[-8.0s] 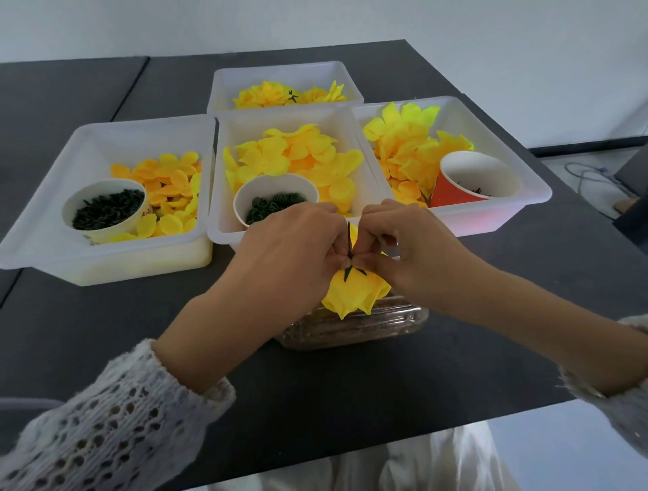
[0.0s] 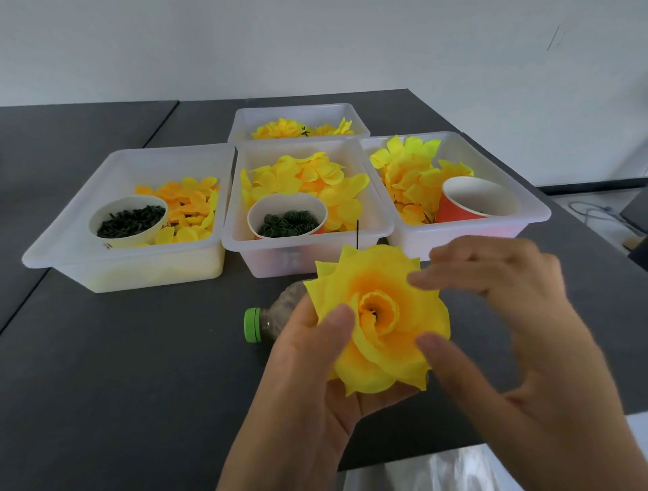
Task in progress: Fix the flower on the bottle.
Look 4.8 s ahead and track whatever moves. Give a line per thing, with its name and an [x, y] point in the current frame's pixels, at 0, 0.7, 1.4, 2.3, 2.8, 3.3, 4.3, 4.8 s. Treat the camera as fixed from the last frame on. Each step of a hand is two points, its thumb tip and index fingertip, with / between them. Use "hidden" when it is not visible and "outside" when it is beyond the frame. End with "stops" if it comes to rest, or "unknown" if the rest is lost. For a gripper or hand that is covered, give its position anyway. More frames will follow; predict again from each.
yellow fabric rose: [377, 317] [384, 314] [303, 122] stops
left hand: [363, 319]/[371, 273] [357, 292]/[328, 256] [179, 270]/[197, 241] [180, 237]/[191, 237] [122, 222]/[138, 206] [124, 202]/[124, 209] [350, 221]/[369, 212] [360, 215]/[374, 198]
right hand: [413, 337]/[401, 282] [362, 261]/[362, 224] [317, 86]/[327, 100] unknown

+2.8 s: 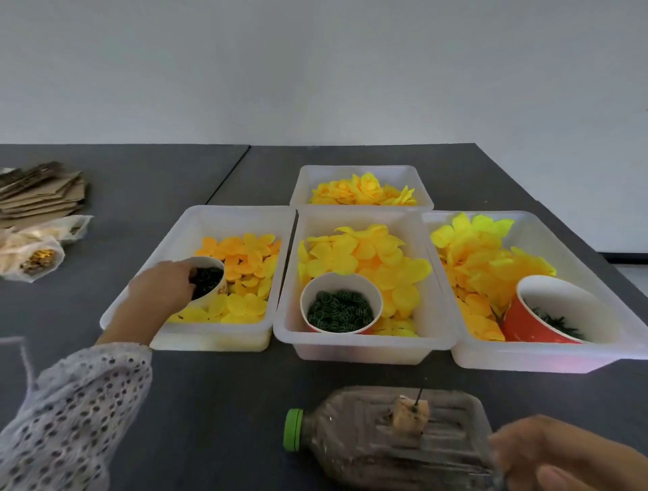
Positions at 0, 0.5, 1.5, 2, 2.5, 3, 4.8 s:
small dark green plastic stem piece: hidden hidden [423, 375] [428, 372] [434, 379] [421, 377] [415, 405]
left hand: [187, 283]/[203, 265] [192, 263]/[191, 268] [419, 375]/[442, 365] [432, 371]/[450, 354] [434, 374]/[454, 361] [424, 373]/[444, 363] [247, 287]/[243, 281]

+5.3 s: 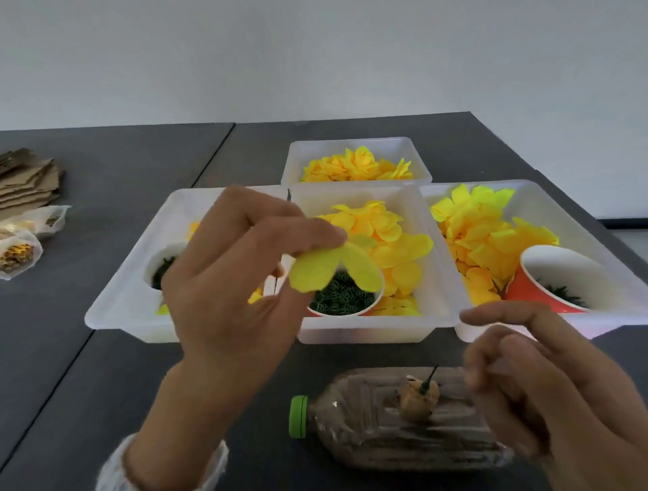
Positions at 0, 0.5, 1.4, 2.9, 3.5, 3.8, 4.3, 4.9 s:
small yellow fabric petal layer: hidden [505, 348] [464, 327] [433, 382] [430, 392] [425, 382] [432, 388] [434, 386]
right hand: [503, 347]/[449, 328] [506, 324]/[491, 339] [497, 326]/[503, 292] [440, 369]/[440, 395] [461, 335]/[463, 342] [415, 272]/[405, 279] [345, 299]/[350, 290] [343, 272]/[351, 274]

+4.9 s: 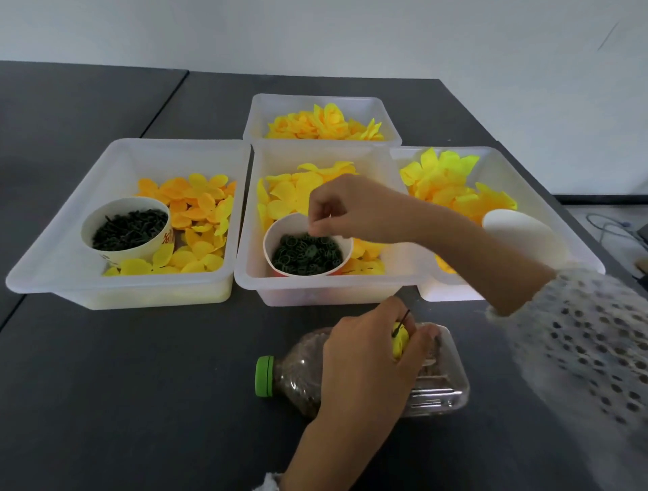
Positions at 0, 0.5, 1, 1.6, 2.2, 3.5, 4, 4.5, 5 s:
small yellow fabric petal layer: [400, 340] [400, 339] [401, 341] [402, 345] [394, 354] [409, 362] [409, 362] [409, 362] hidden
dark green plastic ring spacer: [312, 233] [403, 306] [404, 318] [399, 336] hidden [406, 347] [406, 347] hidden hidden
yellow four-lobed fabric petal layer: hidden hidden hidden hidden hidden [386, 201] [461, 289] [433, 321] [404, 338]
left hand: [440, 331]/[413, 332] [432, 324]/[410, 337] [430, 323]/[409, 332] [431, 334]/[416, 346] [412, 357]/[407, 336] [345, 302]/[348, 276] [357, 259]/[398, 280] [384, 323]/[391, 336] [365, 329]/[367, 353]
right hand: [312, 231]/[320, 233] [402, 305]/[408, 315] [399, 311]/[400, 324] [391, 323]/[401, 321] [382, 341]/[400, 340] [394, 191]/[396, 190] [465, 235]/[445, 267] [439, 280]/[415, 304] [418, 300]/[412, 328]

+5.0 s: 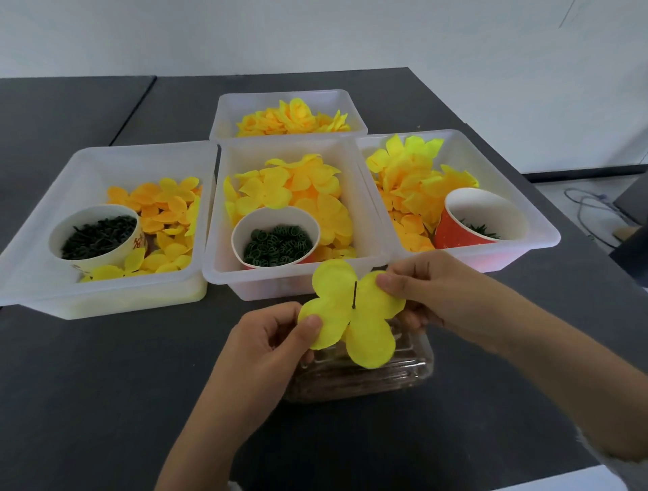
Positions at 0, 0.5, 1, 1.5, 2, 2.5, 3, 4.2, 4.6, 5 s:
yellow four-lobed fabric petal layer: [353, 311] [350, 320] [361, 340] stops
yellow four-lobed fabric petal layer: hidden hidden [259, 189] [265, 113] [346, 258] [356, 289] [353, 297] [359, 314] stops
left hand: [323, 309]/[330, 332] [313, 300]/[323, 326] [287, 299]/[298, 307] [245, 277]/[269, 277] [289, 273]/[304, 316] [321, 325]/[317, 366] [329, 333]/[328, 369] [272, 294]/[276, 351] [291, 312]/[300, 341] [289, 319]/[299, 344]
right hand: [374, 277]/[374, 306] [373, 299]/[384, 327] [315, 190]/[275, 170] [289, 117]/[292, 137] [396, 221]/[387, 243] [392, 248]/[412, 289] [379, 251]/[408, 285] [444, 200]/[440, 206] [393, 244]/[380, 224] [404, 178]/[399, 184]

